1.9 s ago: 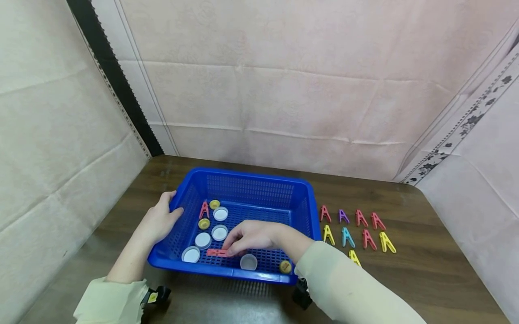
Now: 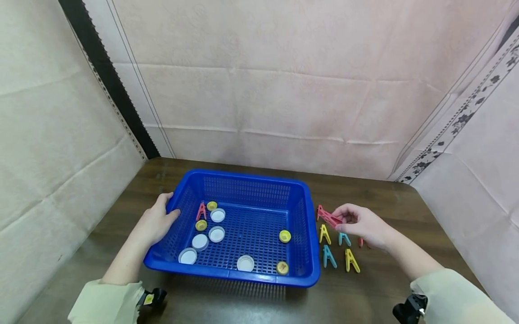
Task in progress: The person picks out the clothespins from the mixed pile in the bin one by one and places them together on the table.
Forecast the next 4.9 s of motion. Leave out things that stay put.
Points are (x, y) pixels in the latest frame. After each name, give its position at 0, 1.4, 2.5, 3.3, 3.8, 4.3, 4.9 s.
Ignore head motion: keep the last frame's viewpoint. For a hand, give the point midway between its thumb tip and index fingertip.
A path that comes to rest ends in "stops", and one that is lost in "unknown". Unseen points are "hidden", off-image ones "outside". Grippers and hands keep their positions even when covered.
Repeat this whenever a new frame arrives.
red clothespin: (328, 217) (370, 249) (367, 258) stops
right hand: (333, 222) (368, 255) (375, 245) (338, 214) (316, 202) (299, 200) (278, 201)

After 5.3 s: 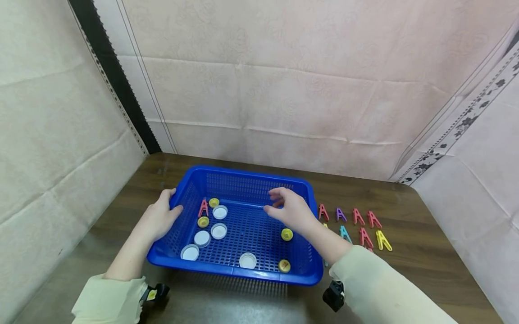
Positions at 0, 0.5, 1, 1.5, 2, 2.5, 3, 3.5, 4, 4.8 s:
red clothespin: (204, 208) (204, 208) (204, 208) (204, 208) (204, 208) (204, 208) (204, 208) (204, 208) (203, 213) (208, 220)
right hand: (265, 201) (250, 198) (241, 192) (237, 182) (222, 184) (212, 195) (203, 210) (200, 209) (197, 215) (201, 225)

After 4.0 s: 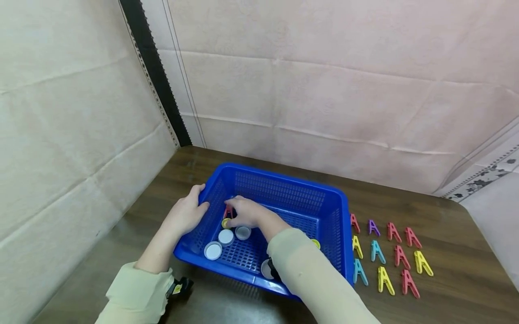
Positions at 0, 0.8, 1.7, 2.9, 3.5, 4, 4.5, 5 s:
red clothespin: (229, 212) (232, 219) (231, 215) (250, 214) (277, 201) (326, 205) (365, 213) (404, 231)
right hand: (223, 213) (226, 223) (225, 219) (244, 216) (277, 201) (325, 205) (365, 213) (405, 230)

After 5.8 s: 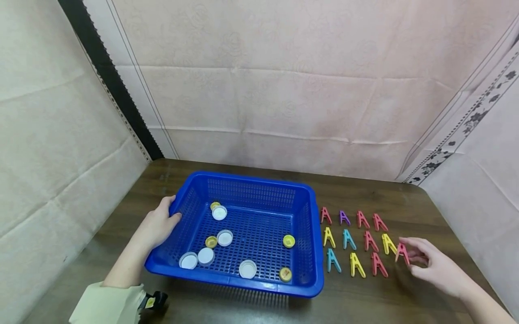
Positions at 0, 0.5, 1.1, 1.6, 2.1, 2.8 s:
red clothespin: (402, 254) (401, 272) stops
right hand: (400, 253) (400, 271) (397, 269) (400, 266) (408, 256) unknown

